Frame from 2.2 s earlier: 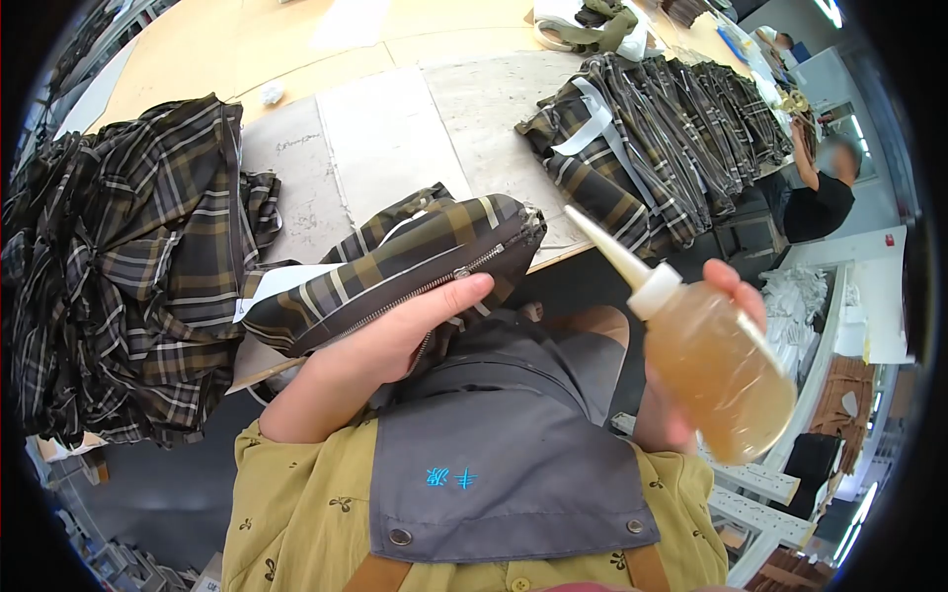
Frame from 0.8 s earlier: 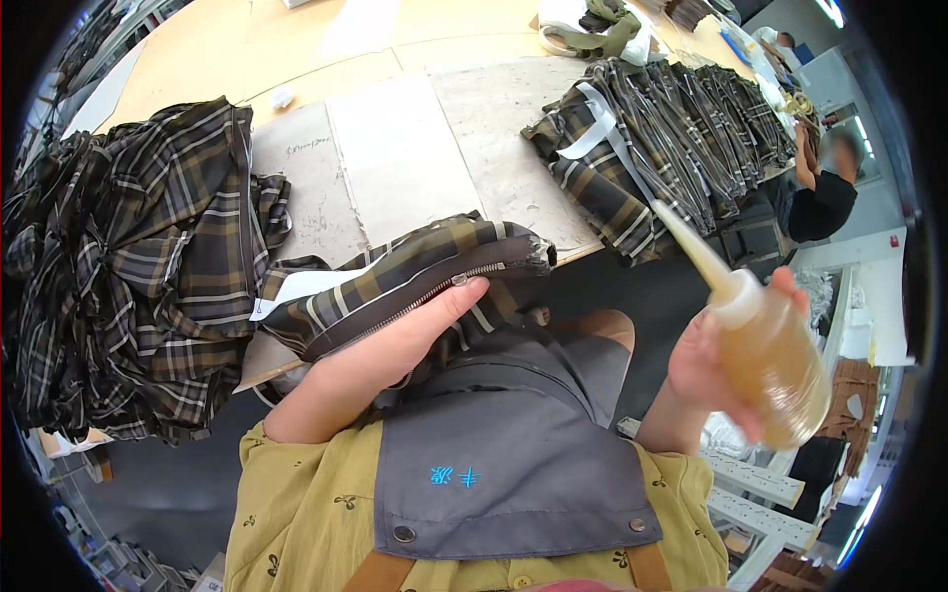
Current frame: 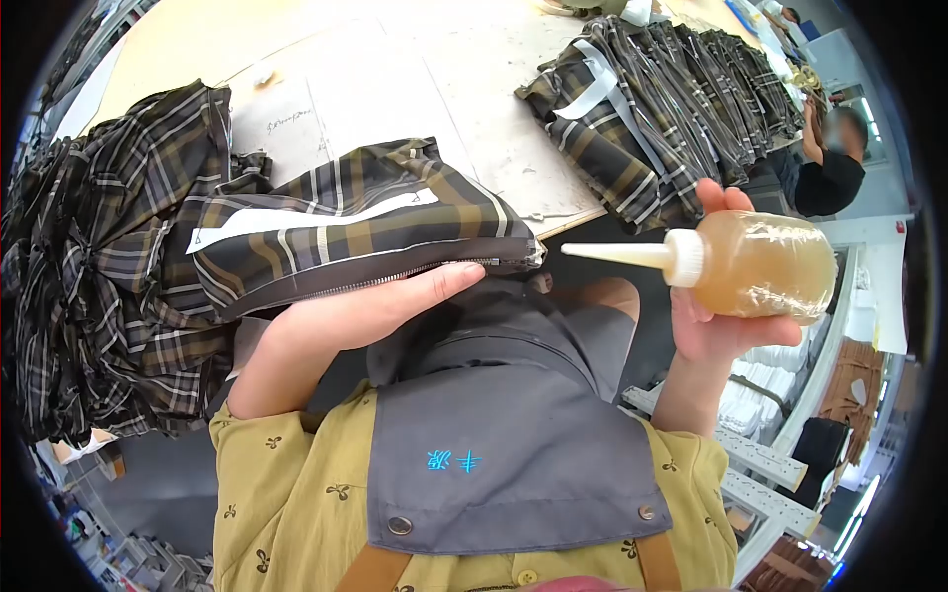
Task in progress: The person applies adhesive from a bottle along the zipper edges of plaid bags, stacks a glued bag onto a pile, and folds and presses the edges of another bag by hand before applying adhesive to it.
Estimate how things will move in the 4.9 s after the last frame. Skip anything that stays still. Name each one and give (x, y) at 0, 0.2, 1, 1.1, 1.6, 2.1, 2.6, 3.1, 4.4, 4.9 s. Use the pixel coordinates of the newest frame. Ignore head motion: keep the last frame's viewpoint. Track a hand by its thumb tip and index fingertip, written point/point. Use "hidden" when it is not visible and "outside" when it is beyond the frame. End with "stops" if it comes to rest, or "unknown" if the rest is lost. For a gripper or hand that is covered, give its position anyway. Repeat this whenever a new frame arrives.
amber glue squeeze bottle: (748, 263) (731, 260) (714, 262) (712, 263) (721, 258) (731, 316) (717, 331) (743, 308) (767, 308) (748, 327)
plaid zippered bag: (363, 234) (367, 227) (362, 229) (362, 228) (364, 230) (385, 210) (385, 212) (410, 209) (467, 229) (461, 241)
left hand: (472, 269)/(483, 255) (464, 271)/(482, 260) (480, 278)/(494, 263) (480, 278)/(491, 258) (479, 270)/(494, 265) (501, 237)/(476, 265) (501, 243)/(468, 271) (501, 216)/(501, 234) (440, 224)/(533, 213) (439, 216)/(536, 218)
right hand: (801, 337)/(734, 183) (778, 349)/(707, 182) (745, 370)/(685, 181) (743, 380)/(686, 182) (761, 380)/(694, 188) (746, 452)/(736, 235) (698, 446)/(715, 244) (772, 401)/(740, 235) (753, 446)/(772, 220) (732, 454)/(759, 247)

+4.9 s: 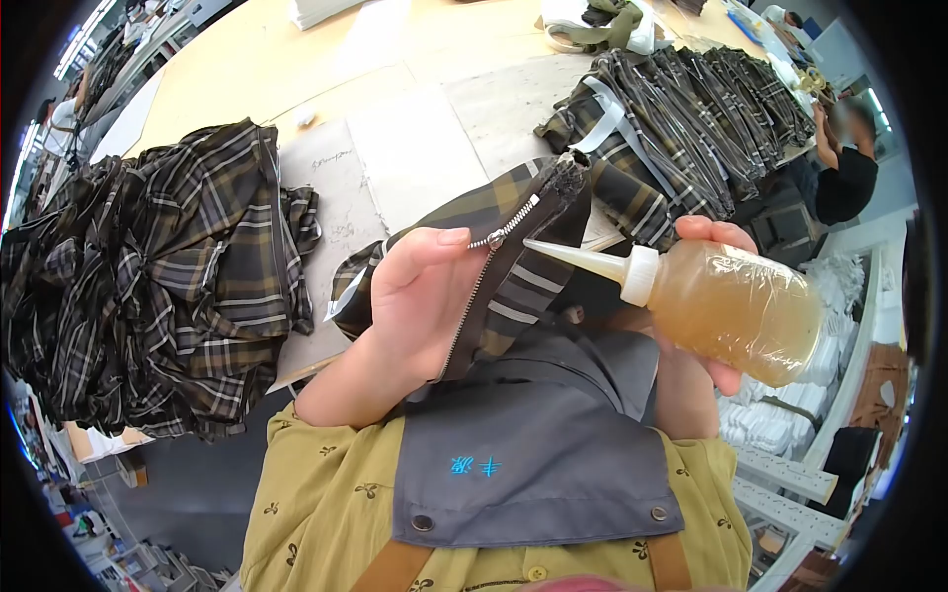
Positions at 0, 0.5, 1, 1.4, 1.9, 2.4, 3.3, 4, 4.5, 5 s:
amber glue squeeze bottle: (726, 306) (741, 317) (792, 264) (880, 329) (790, 324) (754, 325) (718, 332) (724, 335) (712, 324) (720, 321)
plaid zippered bag: (481, 252) (481, 253) (465, 230) (472, 230) (491, 219) (489, 219) stops
left hand: (463, 231)/(540, 233) (459, 226)/(530, 214) (393, 199)/(513, 188) (476, 268)/(541, 245) (604, 366)/(587, 274) (602, 345)/(594, 253) (594, 351)/(587, 257) (598, 347)/(572, 269) (594, 342)/(581, 258) (590, 328)/(579, 263)
right hand: (729, 430)/(725, 235) (735, 432)/(758, 243) (817, 320)/(783, 212) (875, 375)/(886, 299) (801, 397)/(803, 257) (744, 419)/(768, 253) (686, 431)/(724, 264) (677, 424)/(738, 261) (682, 411)/(701, 254) (709, 391)/(732, 246)

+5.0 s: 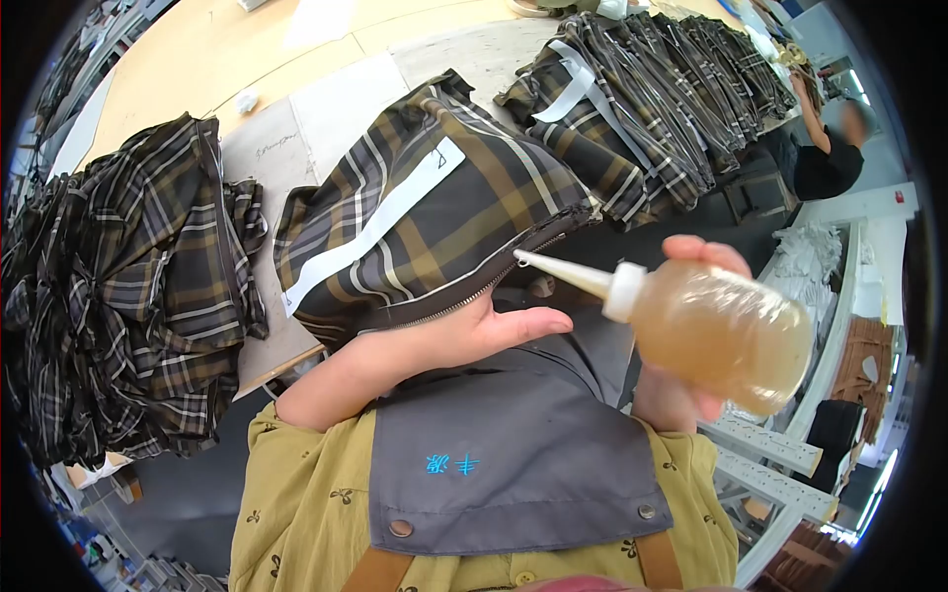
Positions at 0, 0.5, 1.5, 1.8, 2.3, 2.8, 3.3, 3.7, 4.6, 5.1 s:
amber glue squeeze bottle: (714, 330) (822, 276) (779, 263) (798, 277) (815, 296) (822, 318) (817, 386) (810, 410) (799, 409) (826, 325)
plaid zippered bag: (430, 212) (399, 167) (444, 240) (461, 263) (560, 245) (562, 247) (545, 210) (479, 187) (464, 193) (499, 204)
left hand: (561, 332)/(546, 254) (173, 102)/(437, 77) (182, 256)/(363, 214) (179, 257)/(381, 176) (241, 253)/(530, 194) (483, 430)/(555, 220) (580, 450)/(589, 269) (556, 424)/(580, 239) (545, 397)/(568, 250) (519, 409)/(544, 264)
right hand: (700, 413)/(728, 239) (835, 343)/(818, 222) (816, 316)/(767, 188) (835, 350)/(777, 177) (835, 385)/(797, 194) (827, 414)/(824, 229) (760, 488)/(847, 326) (734, 491)/(848, 363) (724, 486)/(836, 348) (815, 428)/(820, 236)

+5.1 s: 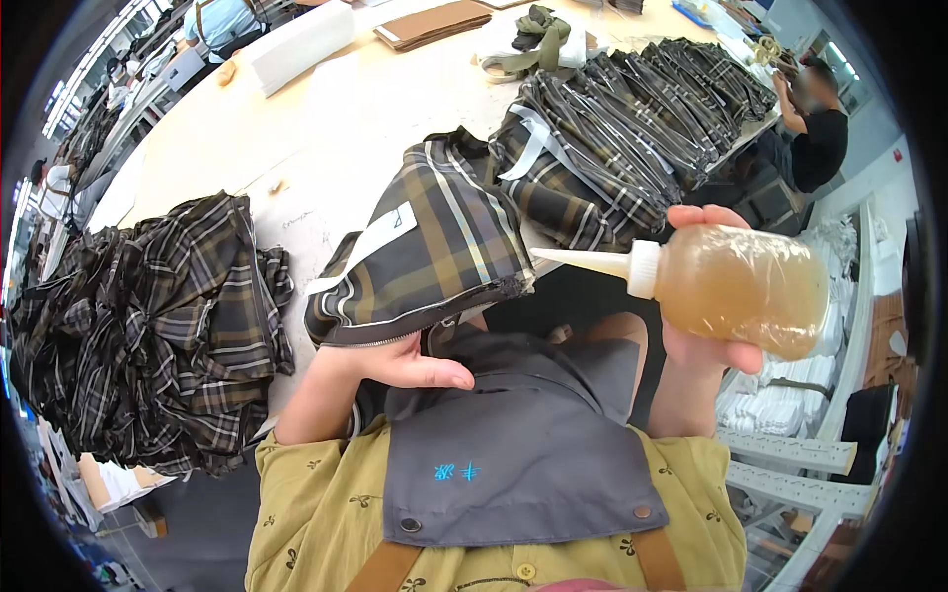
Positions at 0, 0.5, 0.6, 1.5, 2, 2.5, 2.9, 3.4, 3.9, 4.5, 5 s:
amber glue squeeze bottle: (732, 287) (704, 263) (704, 265) (732, 249) (715, 243) (710, 247) (718, 248) (711, 247) (659, 225) (595, 225) (507, 255)
plaid zippered bag: (425, 249) (426, 251) (425, 253) (361, 192) (357, 201) (365, 207) (393, 208) stops
left hand: (457, 399)/(471, 289) (474, 394)/(476, 319) (475, 393)/(476, 319) (346, 85)/(375, 106) (360, 130)/(357, 163) (377, 219)/(352, 224) (444, 206)/(416, 213) (403, 190)/(386, 200) (78, 470)/(92, 489) (93, 467)/(105, 482) (182, 435)/(192, 466)
right hand: (746, 395)/(713, 207) (731, 352)/(668, 188) (733, 352)/(669, 192) (784, 282)/(703, 199) (767, 270)/(686, 197) (755, 272)/(684, 205) (763, 269)/(690, 208) (749, 264)/(689, 207) (689, 236)/(637, 194) (625, 225)/(567, 201) (544, 230)/(472, 257)

